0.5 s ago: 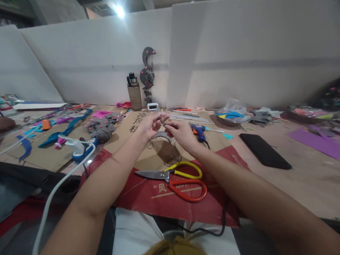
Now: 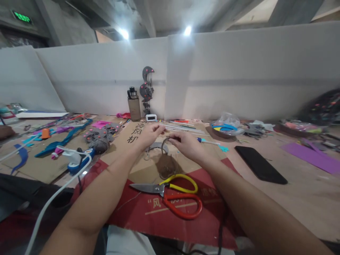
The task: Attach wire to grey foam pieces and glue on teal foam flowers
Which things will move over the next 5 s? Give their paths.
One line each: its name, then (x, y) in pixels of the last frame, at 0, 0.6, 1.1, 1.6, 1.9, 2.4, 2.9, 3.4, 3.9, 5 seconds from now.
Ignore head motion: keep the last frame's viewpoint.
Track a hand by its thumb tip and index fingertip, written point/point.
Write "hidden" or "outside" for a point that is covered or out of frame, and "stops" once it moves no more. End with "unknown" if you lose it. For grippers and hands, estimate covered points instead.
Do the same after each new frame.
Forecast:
red and yellow scissors: (168, 193) (168, 193) (169, 190) (183, 154) (183, 156) (182, 155) (183, 151) (184, 150) (188, 155) (176, 191)
short grey string piece: (165, 136) (167, 135) (156, 136) (155, 133) (157, 130) (161, 129) (166, 127) (166, 128) (159, 130) hidden
left hand: (165, 126)/(166, 129) (169, 135)/(164, 139) (161, 128)/(158, 131) (156, 122)/(156, 125) (157, 122)/(157, 125) (161, 123)/(160, 125) (165, 124)/(163, 127) (166, 126)/(165, 128) (160, 122)/(158, 125) (153, 148)/(152, 145)
right hand: (169, 139)/(168, 143) (175, 145)/(173, 136) (193, 200)/(171, 182) (177, 174)/(175, 166) (177, 158)/(176, 170) (176, 155)/(175, 161) (177, 151)/(174, 160) (178, 149)/(179, 162) (181, 154)/(183, 163) (166, 152)/(167, 146)

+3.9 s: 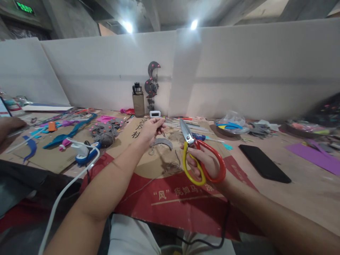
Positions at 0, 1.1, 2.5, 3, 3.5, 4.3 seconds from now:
red and yellow scissors: (194, 150) (181, 185) stops
grey foam crescent: (163, 141) (164, 141) (172, 131) (174, 136) (175, 132) (163, 138)
left hand: (165, 118)/(163, 121) (157, 144)/(156, 141) (177, 129)/(170, 124) (178, 130)/(177, 129) (180, 135)/(177, 135) (158, 127)/(155, 130)
right hand: (187, 149)/(189, 159) (170, 148)/(171, 142) (175, 126)/(171, 130) (175, 131)/(176, 136) (178, 131)/(176, 136) (196, 136)/(201, 138)

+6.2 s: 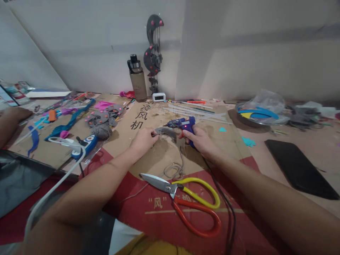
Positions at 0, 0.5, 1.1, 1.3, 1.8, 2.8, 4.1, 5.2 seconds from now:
blue hot glue gun: (184, 126) (191, 125) (194, 123) (194, 123) (197, 123) (196, 132) (197, 134) (195, 137)
left hand: (158, 135)/(157, 138) (157, 131)/(155, 134) (161, 131)/(159, 132) (159, 129)/(157, 131) (163, 125)/(161, 128) (166, 137)/(168, 137) stops
right hand: (182, 130)/(181, 133) (186, 129)/(184, 130) (190, 128)/(187, 129) (189, 128)/(186, 129) (192, 126)/(189, 128) (194, 138)/(193, 143) (196, 141)/(196, 146) (193, 143)/(193, 145)

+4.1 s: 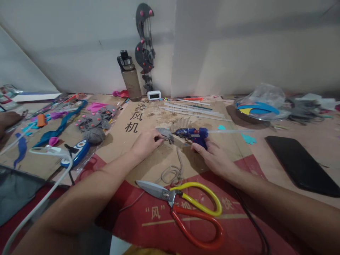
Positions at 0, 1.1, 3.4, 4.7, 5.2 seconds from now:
right hand: (194, 142)/(194, 147) (191, 144)/(191, 146) (191, 143)/(190, 140) stops

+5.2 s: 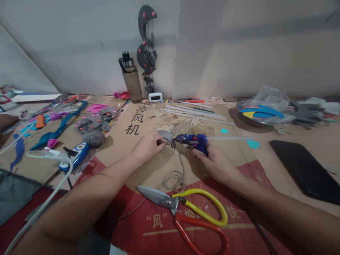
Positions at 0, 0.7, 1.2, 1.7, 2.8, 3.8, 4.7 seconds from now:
blue hot glue gun: (195, 142) (197, 142) (196, 141) (195, 141) (200, 138) (201, 137) hidden
left hand: (163, 143)/(164, 145) (163, 143)/(164, 145) (163, 143)/(164, 144) (163, 143)/(165, 144) (163, 133)/(161, 138) (158, 133)/(162, 130) (164, 135)/(163, 141)
right hand: (194, 148)/(192, 145) (195, 148)/(193, 143) (195, 148)/(193, 145) (195, 148)/(193, 145) (197, 145)/(194, 140) (198, 144)/(194, 137) unknown

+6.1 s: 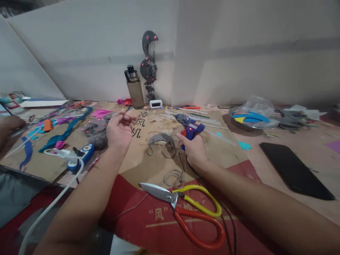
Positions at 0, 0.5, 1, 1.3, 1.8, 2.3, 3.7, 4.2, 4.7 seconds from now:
blue hot glue gun: (190, 127) (190, 127) (193, 128) (195, 128) (189, 128) (189, 128) (188, 129) (191, 133) (191, 137)
grey foam crescent: (161, 137) (161, 137) (161, 137) (161, 137) (169, 138) (171, 139) (171, 138) (168, 139) (168, 139)
left hand: (125, 115)/(124, 115) (93, 110)/(96, 110) (66, 114)/(70, 117) (126, 113)/(128, 115) (175, 141)/(171, 142) (172, 136)/(167, 139) (173, 139)/(168, 143) (164, 140)/(164, 142) (163, 141)/(164, 142)
right hand: (178, 132)/(180, 134) (178, 133)/(179, 134) (181, 132)/(183, 134) (182, 132)/(186, 135) (176, 134)/(179, 134) (177, 133)/(179, 135) (176, 134)/(178, 135) (186, 138)/(186, 142) (188, 142)/(186, 139)

